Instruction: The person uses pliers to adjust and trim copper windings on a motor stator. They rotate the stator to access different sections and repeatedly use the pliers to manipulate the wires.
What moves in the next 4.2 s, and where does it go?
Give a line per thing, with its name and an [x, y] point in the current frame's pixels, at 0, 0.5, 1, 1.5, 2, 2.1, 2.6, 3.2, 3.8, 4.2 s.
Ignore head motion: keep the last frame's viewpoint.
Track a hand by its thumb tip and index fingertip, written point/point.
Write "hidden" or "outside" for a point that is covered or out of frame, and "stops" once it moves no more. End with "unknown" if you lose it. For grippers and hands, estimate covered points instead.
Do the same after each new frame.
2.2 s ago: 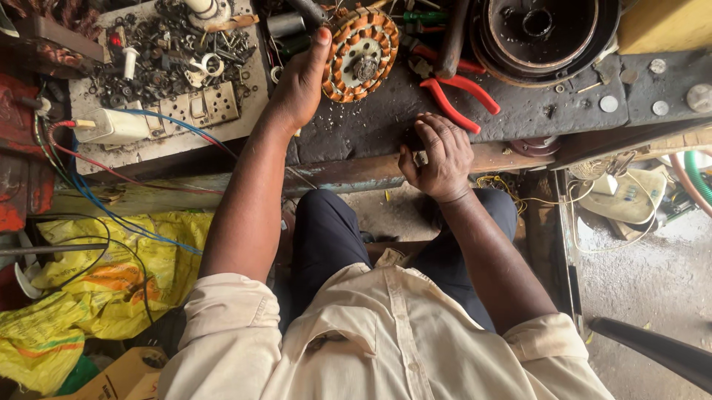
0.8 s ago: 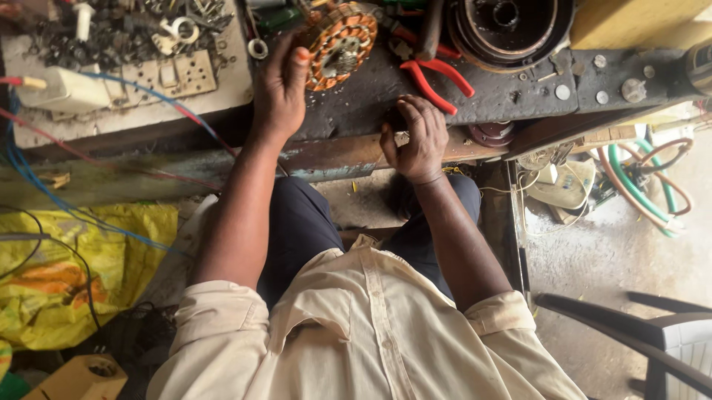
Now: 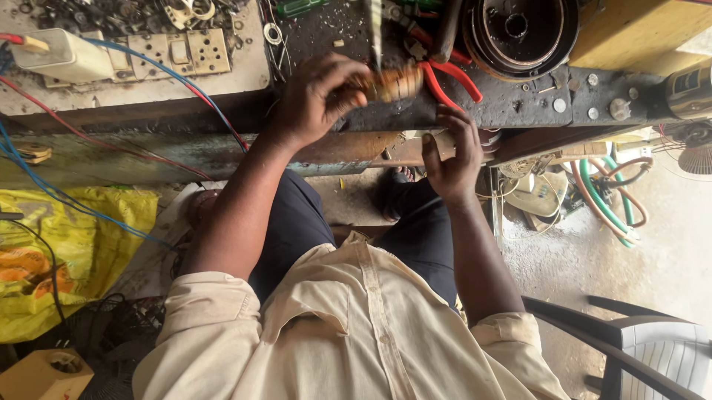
copper-wound motor stator with shaft: [380, 82] [374, 101] [370, 101] [375, 97] [366, 91] stops
red-handled cutting pliers: [438, 70] [438, 70] [428, 99] [439, 159] [401, 185] [400, 188] [391, 188] [392, 191] [390, 172] [393, 168]
left hand: [364, 101]/[364, 73] [373, 144]/[356, 76] [369, 157]/[345, 60] [363, 147]/[347, 49] [364, 146]/[339, 46] [358, 140]/[339, 46] [356, 141]/[348, 49] [349, 70]/[347, 37] [351, 73]/[357, 48] [351, 71]/[357, 49]
right hand: [428, 134]/[439, 116] [426, 115]/[453, 86] [428, 124]/[450, 89] [462, 168]/[444, 166] [398, 208]/[391, 192] [398, 209]/[391, 194] [393, 208]/[386, 196] [396, 212]/[389, 197] [393, 192]/[386, 182] [395, 188]/[389, 180]

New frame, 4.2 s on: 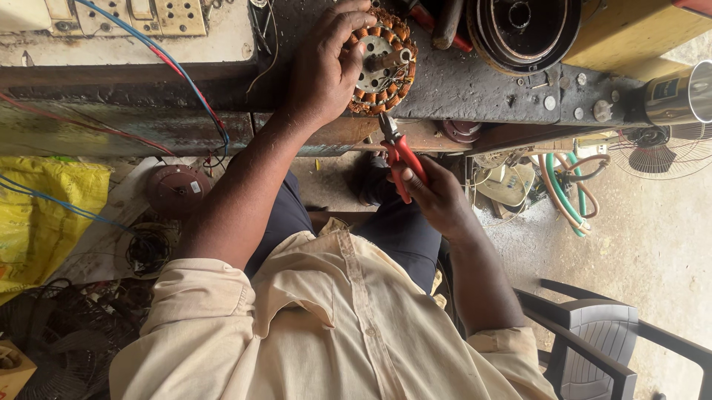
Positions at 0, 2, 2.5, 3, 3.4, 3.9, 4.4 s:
copper-wound motor stator with shaft: [377, 62] [366, 55] [391, 70] [414, 84] [431, 94] [435, 118] [470, 126]
red-handled cutting pliers: [399, 151] [389, 143] [392, 143] [399, 147] [419, 174] [407, 187] [446, 203]
left hand: [362, 44]/[372, 19] [382, 53]/[363, 9] unknown
right hand: [403, 172]/[394, 164] [389, 169]/[375, 157] [400, 159]/[373, 155] [393, 177]/[380, 167] [411, 206]/[405, 181] [395, 213]/[397, 191] [441, 194]/[432, 182]

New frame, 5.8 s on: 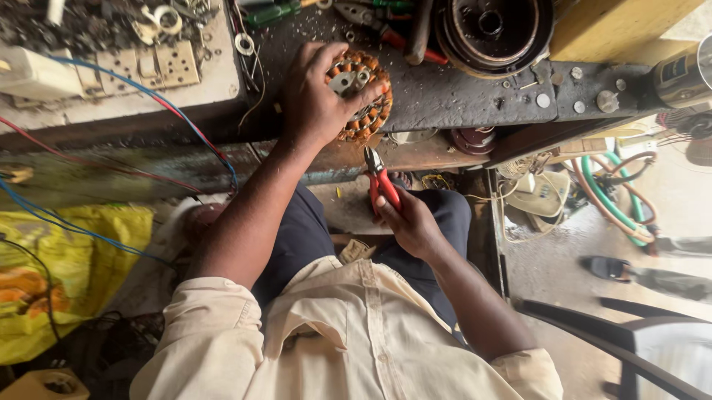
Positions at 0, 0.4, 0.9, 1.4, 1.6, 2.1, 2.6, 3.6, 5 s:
copper-wound motor stator with shaft: [354, 94] [355, 96] [361, 97] [362, 97] [360, 98] [361, 100] [457, 119] [566, 240] [566, 254]
red-handled cutting pliers: [379, 181] [381, 179] [379, 178] [382, 177] [380, 176] [377, 179] [422, 199] [488, 283] [496, 298]
left hand: [381, 89]/[342, 48] [387, 101]/[347, 51] [387, 113]/[358, 51] [387, 114]/[356, 53] [392, 113]/[355, 53] [388, 107]/[355, 58] [484, 132]/[469, 86] [584, 265]/[587, 223] [586, 251]/[580, 233]
right hand: [379, 203]/[375, 194] [379, 199]/[376, 191] [383, 192]/[379, 201] [386, 186]/[380, 190] [386, 185]/[378, 191] [373, 199]/[364, 193] [411, 219]/[408, 209] [472, 286]/[467, 278] [475, 301]/[481, 292]

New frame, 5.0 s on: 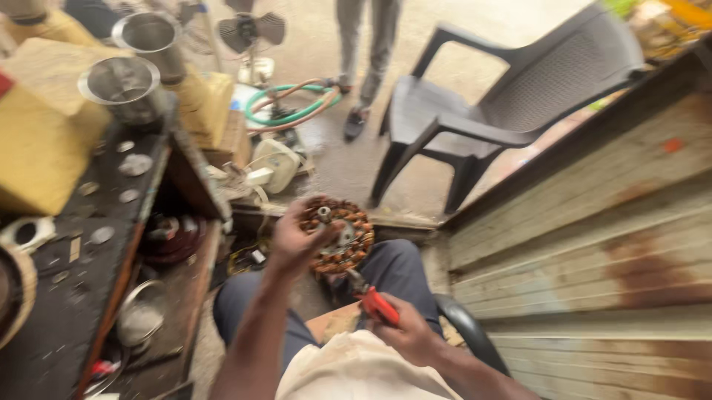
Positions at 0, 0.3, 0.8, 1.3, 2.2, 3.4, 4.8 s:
copper-wound motor stator with shaft: [337, 236] [336, 232] [352, 222] [354, 226] [351, 222] stops
red-handled cutting pliers: [374, 300] [374, 293] [381, 288] [381, 287] [390, 285] [389, 283] [391, 279]
left hand: [333, 229]/[324, 203] [281, 228]/[330, 204] [312, 225]/[355, 200] [319, 226]/[356, 205] [337, 238]/[356, 212] [342, 232]/[354, 208] [341, 235]/[345, 212]
right hand: [371, 330]/[365, 314] [372, 325]/[365, 308] [378, 318]/[368, 307] [378, 317]/[367, 307] [394, 309]/[377, 301] [384, 306]/[375, 300] [390, 304]/[378, 294]

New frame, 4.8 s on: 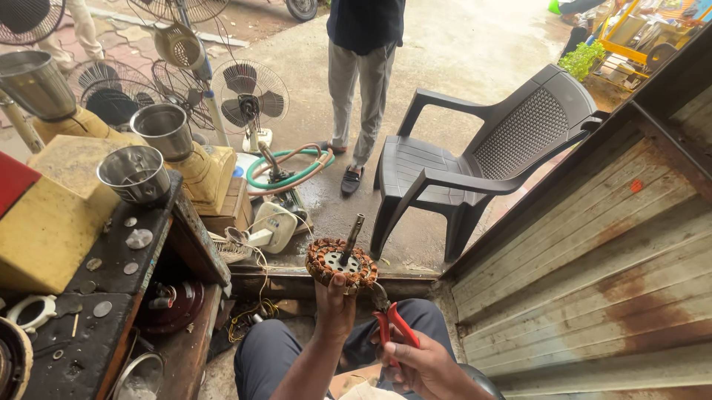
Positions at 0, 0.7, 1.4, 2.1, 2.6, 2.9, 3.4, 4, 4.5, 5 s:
right hand: [390, 345]/[379, 335] [373, 346]/[366, 336] stops

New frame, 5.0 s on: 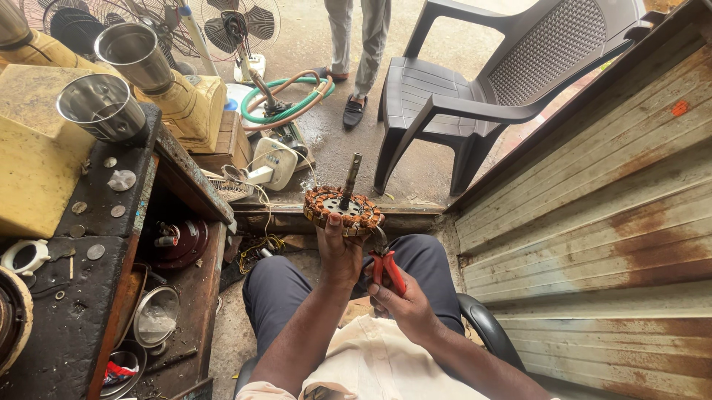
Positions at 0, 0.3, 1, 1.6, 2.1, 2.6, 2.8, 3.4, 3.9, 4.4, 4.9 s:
copper-wound motor stator with shaft: [343, 209] [342, 211] [344, 211] [343, 211] [345, 212] [346, 209] [350, 220] [357, 207] [356, 206] [352, 206] [354, 191]
red-handled cutting pliers: [384, 263] [384, 263] [384, 263] [384, 262] [385, 264] [387, 261] [394, 276] [394, 259] [393, 258] [391, 258] [400, 253]
left hand: [330, 217]/[342, 196] [331, 216]/[343, 198] [331, 216]/[344, 198] [330, 217]/[344, 198] [330, 215]/[341, 196] [334, 214]/[345, 198] [338, 216]/[354, 208] [344, 209]/[359, 193] [343, 209]/[356, 192] [339, 209]/[353, 194] [343, 207]/[351, 179]
right hand: [373, 286]/[367, 276] [373, 285]/[367, 276] [374, 285]/[365, 274] [374, 285]/[366, 273] [375, 285]/[367, 273] [377, 284]/[370, 272] [382, 275]/[377, 265] [385, 280]/[377, 270] [383, 279]/[375, 267] [382, 278]/[372, 267] [391, 279]/[381, 262]

